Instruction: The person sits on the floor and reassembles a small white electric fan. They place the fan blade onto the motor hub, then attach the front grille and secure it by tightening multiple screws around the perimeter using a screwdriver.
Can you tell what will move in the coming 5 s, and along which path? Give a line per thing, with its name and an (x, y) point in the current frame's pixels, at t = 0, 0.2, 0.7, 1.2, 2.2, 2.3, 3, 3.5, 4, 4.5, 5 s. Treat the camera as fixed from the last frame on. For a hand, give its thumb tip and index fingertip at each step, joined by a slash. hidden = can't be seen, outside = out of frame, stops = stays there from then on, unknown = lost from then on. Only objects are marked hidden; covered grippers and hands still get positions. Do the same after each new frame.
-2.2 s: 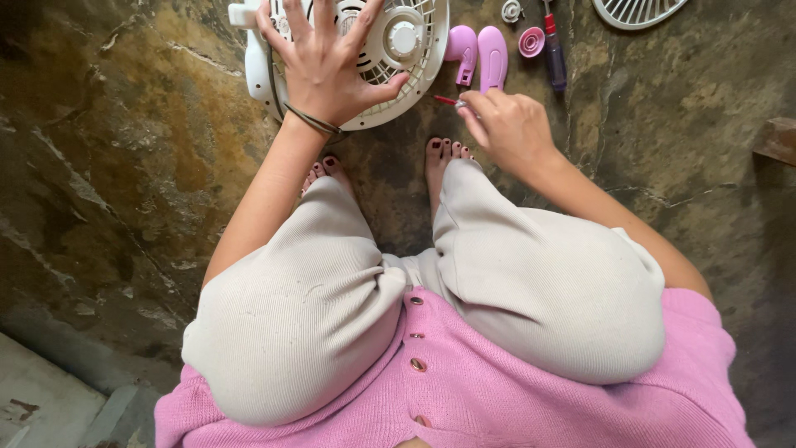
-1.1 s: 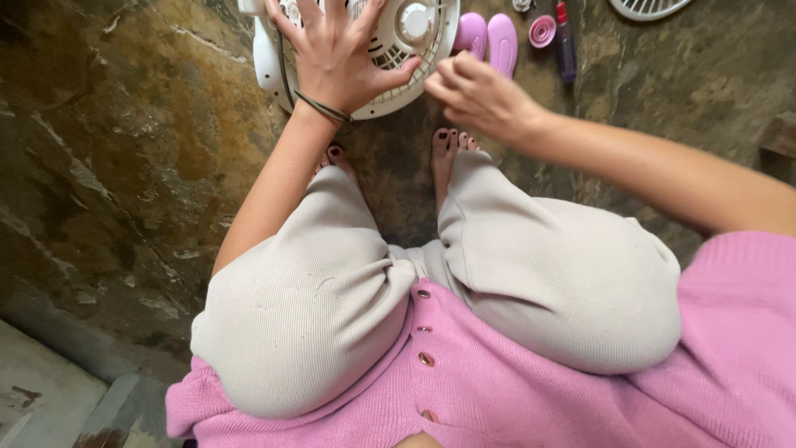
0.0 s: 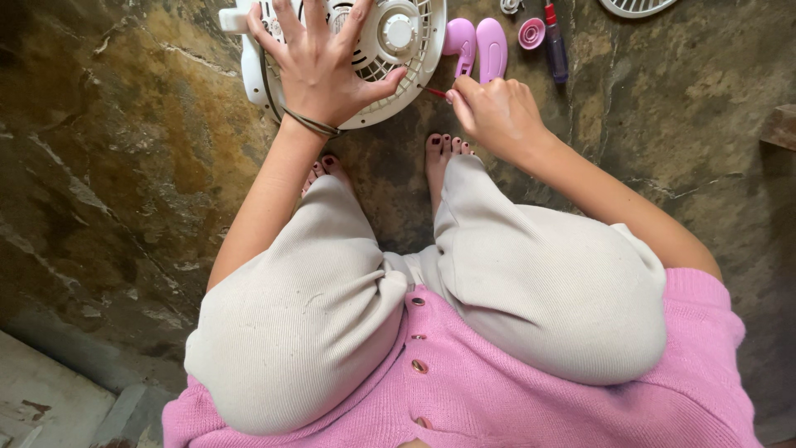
red screwdriver with clear handle: (451, 96) (443, 96) (443, 91) (443, 86) (473, 67) (473, 61) (456, 95) (446, 96) (432, 97) (454, 101) (477, 104)
right hand: (453, 95)/(465, 98) (443, 93)/(459, 99) (436, 104)/(439, 102) (473, 107)/(461, 86) (450, 81)/(472, 50) (466, 77)/(475, 54) (464, 103)/(477, 101) (450, 105)/(468, 103) (430, 106)/(446, 108) (448, 114)/(444, 108) (482, 117)/(493, 91)

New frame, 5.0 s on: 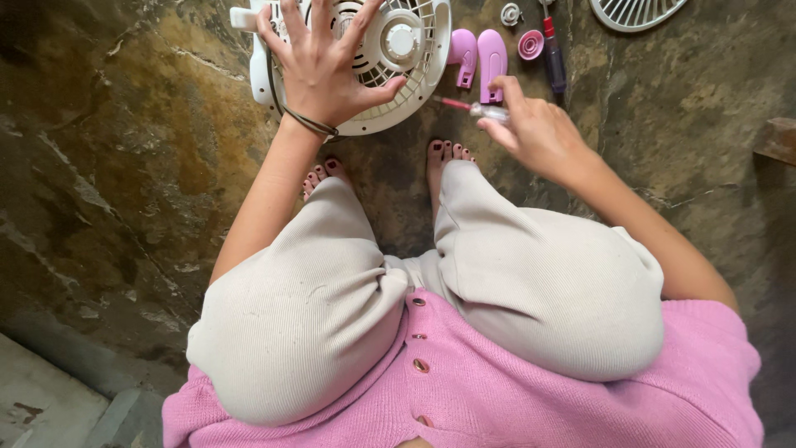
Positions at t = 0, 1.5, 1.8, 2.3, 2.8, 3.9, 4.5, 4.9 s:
red screwdriver with clear handle: (478, 109) hidden hidden (474, 116) (460, 111) (459, 109) (504, 117) (512, 125)
left hand: (385, 82)/(373, 1) (393, 88)/(379, 11) (399, 82)/(384, 7) (392, 87)/(378, 12) (401, 89)/(387, 14) (399, 88)/(386, 13) (211, 18)/(242, 28) (253, 29)/(272, 21)
right hand: (483, 122)/(493, 97) (465, 126)/(452, 108) (451, 105)/(443, 90) (472, 126)/(477, 115) (462, 118)/(472, 116) (490, 102)/(488, 96) (504, 124)/(512, 106) (459, 74)/(436, 79)

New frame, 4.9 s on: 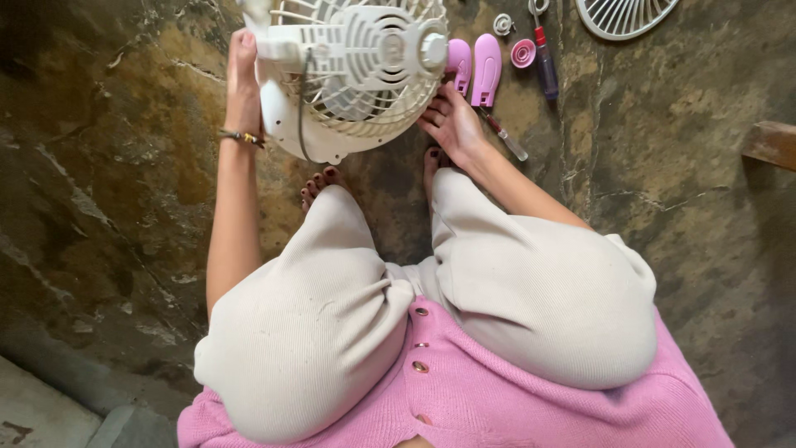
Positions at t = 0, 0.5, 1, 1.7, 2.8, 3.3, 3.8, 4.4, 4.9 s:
small white electric fan: (354, 65) (454, 103) (441, 108) (423, 105) (344, 49) (342, 55) (338, 35) stops
red screwdriver with clear handle: (502, 133) hidden hidden hidden hidden (499, 116) (446, 96) (428, 95) (408, 88)
left hand: (248, 41)/(266, 32) (426, 211)/(432, 153) (395, 200)/(396, 155) (347, 170)/(344, 127) outside (328, 97)/(412, 73) (335, 68)/(399, 57) (333, 64)/(400, 58) (342, 66)/(401, 56)
right hand: (451, 84)/(428, 88) (448, 93)/(425, 94) (472, 53)/(452, 52) (476, 52)/(458, 44) (481, 109)/(487, 96) (509, 128)/(508, 118) (451, 109)/(454, 96) (430, 104)/(435, 94) (429, 112)/(423, 104)

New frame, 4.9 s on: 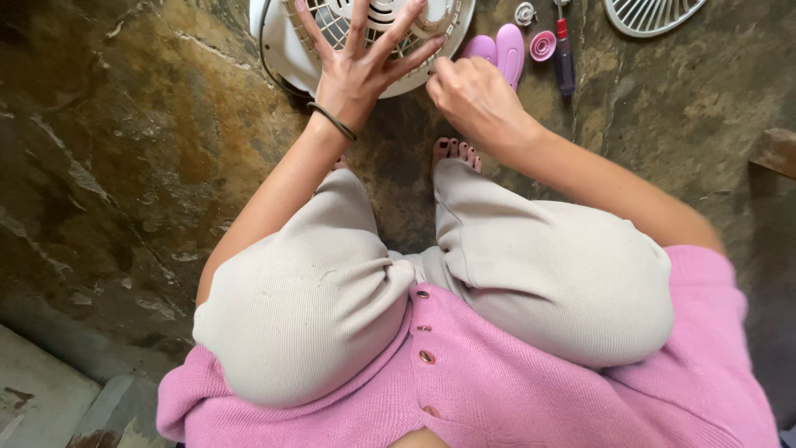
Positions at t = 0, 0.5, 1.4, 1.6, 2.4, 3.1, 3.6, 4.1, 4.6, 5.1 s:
red screwdriver with clear handle: (434, 75) (448, 75) (462, 80) (455, 81) (461, 82) (466, 83) (447, 77) (443, 72) (454, 88) (465, 103)
left hand: (369, 48)/(432, 41) (367, 49)/(428, 43) (363, 42)/(429, 40) (359, 40)/(431, 41) (372, 47)/(431, 38) (365, 43)/(431, 42) (367, 41)/(432, 40) (376, 46)/(433, 41) (349, 42)/(430, 43) (384, 109)/(374, 89)
right hand: (454, 100)/(449, 92) (480, 86)/(461, 63) (463, 91)/(476, 83) (454, 89)/(472, 87) (452, 94)/(453, 82) (468, 88)/(478, 89) (455, 85)/(465, 89) (455, 86)/(457, 81) (469, 95)/(462, 80) (471, 120)/(471, 106)

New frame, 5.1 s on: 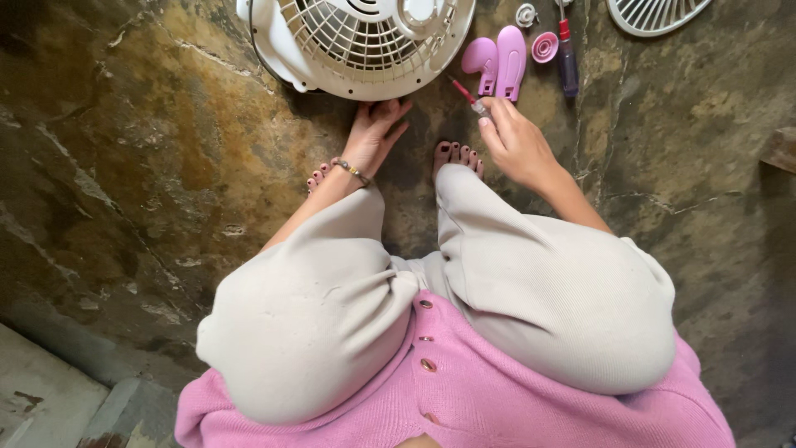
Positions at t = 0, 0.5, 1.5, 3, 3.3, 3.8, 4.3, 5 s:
small white electric fan: (363, 21) (368, 28) (369, 35) (374, 41) (368, 44) hidden hidden hidden
red screwdriver with clear handle: (478, 106) (466, 108) (445, 102) (470, 112) (456, 108) (446, 94) (446, 92) (435, 91)
left hand: (394, 111)/(384, 91) (402, 97)/(387, 84) stops
right hand: (484, 122)/(483, 108) (469, 128)/(470, 102) (447, 104)/(463, 109) (471, 113)/(475, 108) (456, 108)/(462, 108) (448, 102)/(461, 99) (447, 91)/(459, 95) (464, 113)/(457, 98)

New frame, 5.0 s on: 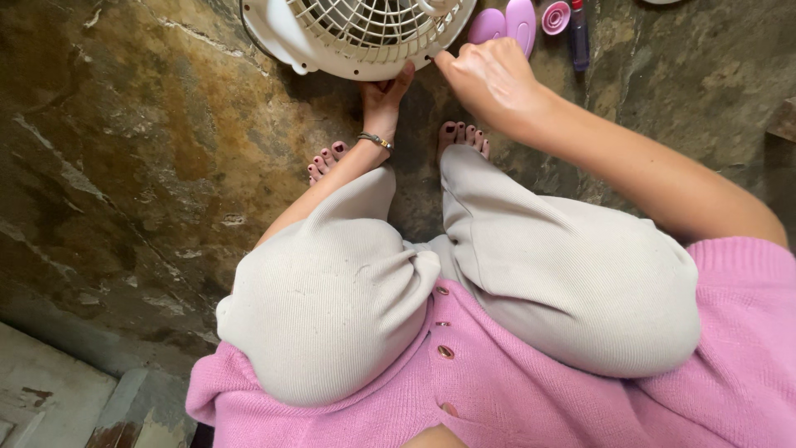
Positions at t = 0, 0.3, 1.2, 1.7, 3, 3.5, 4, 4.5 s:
red screwdriver with clear handle: (435, 59) (431, 60) (471, 71) (453, 72) hidden (462, 73) (446, 65) hidden
right hand: (468, 83)/(460, 66) (471, 80)/(460, 70) (477, 81)/(475, 68) (459, 74)/(470, 80) (446, 62)/(452, 55) (463, 76)/(465, 70) (451, 62)/(458, 63) (459, 73)/(461, 72)

